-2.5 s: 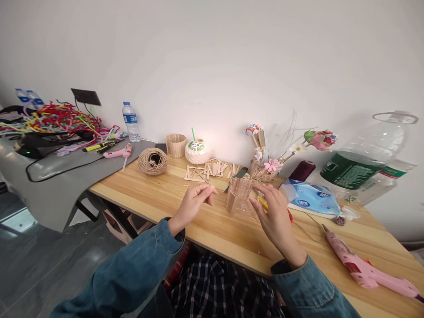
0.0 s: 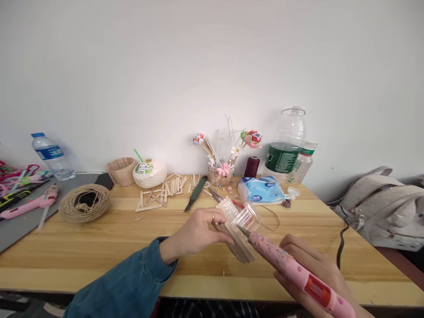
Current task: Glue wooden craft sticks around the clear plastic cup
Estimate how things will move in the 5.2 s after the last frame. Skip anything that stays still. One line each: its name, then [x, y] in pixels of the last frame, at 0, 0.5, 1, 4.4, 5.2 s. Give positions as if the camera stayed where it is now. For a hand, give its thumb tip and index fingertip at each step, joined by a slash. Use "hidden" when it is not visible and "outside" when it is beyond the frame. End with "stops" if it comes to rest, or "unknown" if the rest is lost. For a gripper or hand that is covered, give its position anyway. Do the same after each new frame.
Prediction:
clear plastic cup with craft sticks: [239, 228] [244, 230] [241, 227] [173, 233] [176, 227]
pink hot glue gun: [301, 278] [301, 281] [301, 282] [288, 235] [288, 235]
wooden craft stick: hidden hidden hidden [174, 207] [175, 258]
left hand: [239, 242]/[232, 238] [244, 246]/[240, 240] [238, 240]/[231, 234] [168, 190]/[169, 185] [169, 233]/[172, 238]
right hand: [279, 269]/[277, 273] [282, 272]/[284, 279] [285, 273]/[292, 286] [241, 229]/[243, 220] [180, 252]/[181, 257]

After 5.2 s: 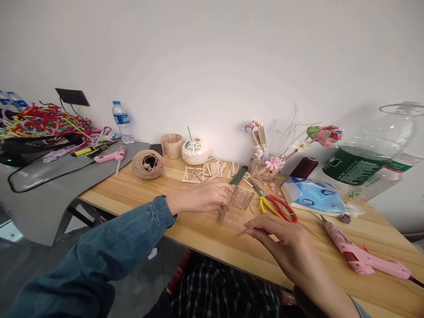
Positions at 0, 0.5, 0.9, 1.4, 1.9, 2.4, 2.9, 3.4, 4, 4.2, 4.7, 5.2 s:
clear plastic cup with craft sticks: [237, 206] [233, 204] [232, 202] [231, 201] [230, 202] [230, 201] [230, 201] [234, 199] [240, 190] [242, 188] [245, 193] [245, 196]
wooden craft stick: [243, 231] [237, 227] [233, 219] [233, 215] [230, 215] [230, 214] [230, 214] [232, 211] [234, 199] [236, 196] [237, 206] [237, 208]
left hand: [225, 209]/[227, 214] [231, 214]/[231, 214] [232, 212]/[233, 214] [231, 211]/[231, 213] [230, 211]/[229, 213] [229, 211]/[229, 213] [230, 209]/[230, 213] [235, 216]/[229, 216] [234, 197]/[227, 198] [233, 193]/[228, 191] [236, 205]/[225, 205] [234, 207]/[224, 208]
right hand: [250, 228]/[248, 233] [248, 223]/[244, 223] [244, 219]/[239, 220] [240, 217]/[234, 215] [238, 213]/[234, 211] [237, 213]/[233, 210] [238, 212]/[233, 208] [239, 212]/[234, 211] [267, 200]/[276, 190] [261, 206]/[269, 194] [259, 215]/[260, 210] [259, 220]/[260, 215]

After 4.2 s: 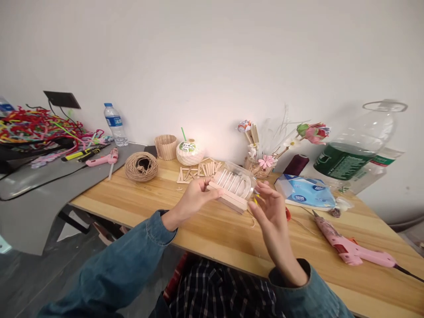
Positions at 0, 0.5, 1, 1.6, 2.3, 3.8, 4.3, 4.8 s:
clear plastic cup with craft sticks: [234, 186] [236, 191] [236, 194] [238, 191] [244, 200] [249, 200] [246, 196] [247, 197]
wooden craft stick: [229, 194] [229, 204] [229, 206] [236, 203] [245, 202] [247, 211] [241, 209] [238, 209]
left hand: [226, 191]/[221, 190] [228, 204]/[218, 204] [226, 205]/[217, 207] [235, 210]/[219, 202] [214, 187]/[222, 208] [238, 210]/[236, 210] [243, 212]/[237, 205] [245, 212]/[237, 206]
right hand: [253, 203]/[260, 191] [251, 212]/[251, 207] [251, 217]/[251, 211] [252, 215]/[265, 193] [263, 211]/[259, 187] [258, 221]/[275, 194] [255, 222]/[282, 204] [255, 223]/[260, 219]

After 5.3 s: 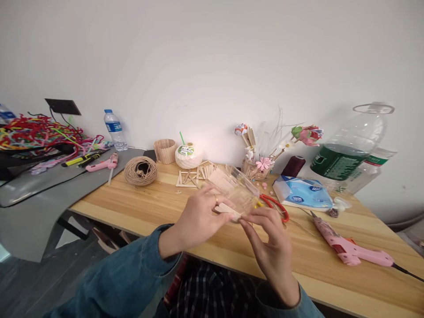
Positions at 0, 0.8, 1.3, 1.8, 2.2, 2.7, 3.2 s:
clear plastic cup with craft sticks: [233, 193] [231, 217] [231, 217] [236, 219] [264, 219] [263, 221] [263, 227]
wooden craft stick: [229, 210] [231, 232] [231, 232] [240, 235] [270, 230] [283, 230] [278, 237]
left hand: [234, 213]/[233, 213] [220, 194]/[226, 199] [203, 196]/[206, 198] [236, 247]/[227, 199] [247, 231]/[234, 194] [239, 222]/[243, 220] [261, 245]/[254, 248]
right hand: [244, 225]/[244, 223] [245, 223]/[241, 221] [266, 224]/[266, 219] [243, 234]/[253, 205] [285, 235]/[264, 205] [287, 230]/[259, 209] [286, 236]/[256, 216]

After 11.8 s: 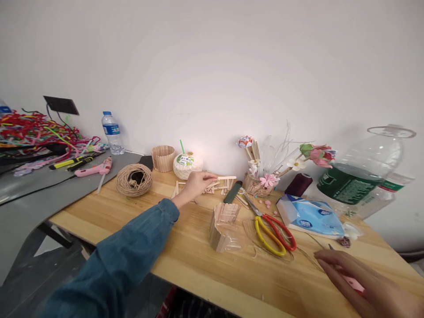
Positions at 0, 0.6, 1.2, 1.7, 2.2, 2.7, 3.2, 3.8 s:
wooden craft stick: [224, 178] [267, 252] [229, 257] [226, 247] [225, 245] [227, 242] [227, 240] hidden
left hand: [214, 180]/[216, 180] [230, 237]/[239, 236] [221, 241]/[231, 238] [222, 240]/[228, 241] [223, 240]/[229, 242] [224, 241]/[226, 241] [228, 251]/[225, 243] [230, 242]/[220, 247]

